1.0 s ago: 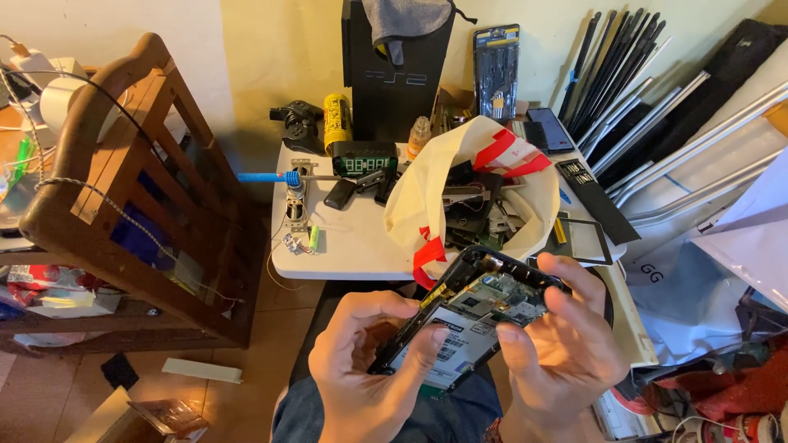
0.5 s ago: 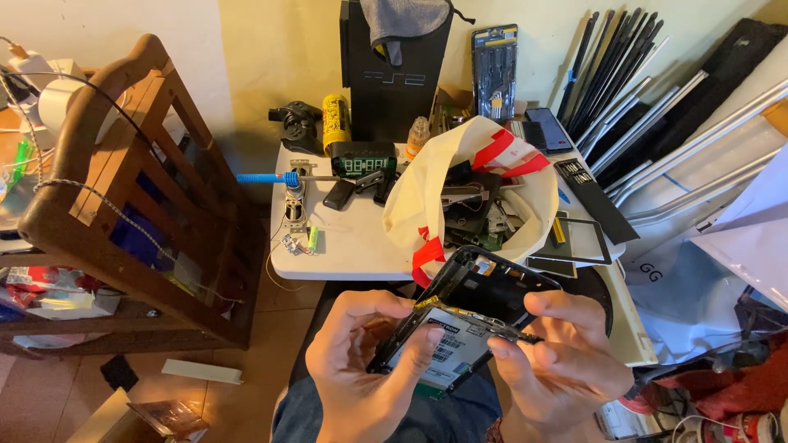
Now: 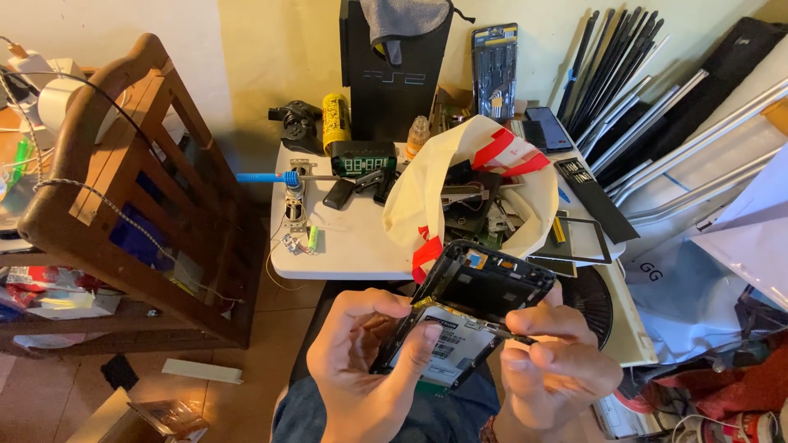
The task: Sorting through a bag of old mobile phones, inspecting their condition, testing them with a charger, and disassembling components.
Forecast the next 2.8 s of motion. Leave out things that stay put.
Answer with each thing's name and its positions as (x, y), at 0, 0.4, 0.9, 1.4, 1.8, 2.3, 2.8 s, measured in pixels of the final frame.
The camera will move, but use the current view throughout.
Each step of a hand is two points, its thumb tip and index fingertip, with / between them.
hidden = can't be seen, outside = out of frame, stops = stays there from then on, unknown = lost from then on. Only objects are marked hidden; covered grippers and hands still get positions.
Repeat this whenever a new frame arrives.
opened black smartphone: (461, 317) (466, 323) (472, 322) (487, 318) (505, 317) (487, 325) (479, 327)
green phone circuit board: (480, 322) (503, 303) (506, 290) (522, 286) (538, 278) (517, 281) (511, 283)
left hand: (431, 326)/(406, 314) (451, 326)/(443, 325) (451, 326)/(443, 325) (470, 327)/(447, 295) (499, 296)/(491, 241) (475, 275)/(513, 238) (470, 279)/(498, 248)
right hand: (512, 345)/(544, 352) (532, 314)/(558, 303) (519, 294)/(555, 258) (534, 296)/(562, 266) (547, 290)/(563, 265) (527, 284)/(543, 268) (519, 288)/(532, 272)

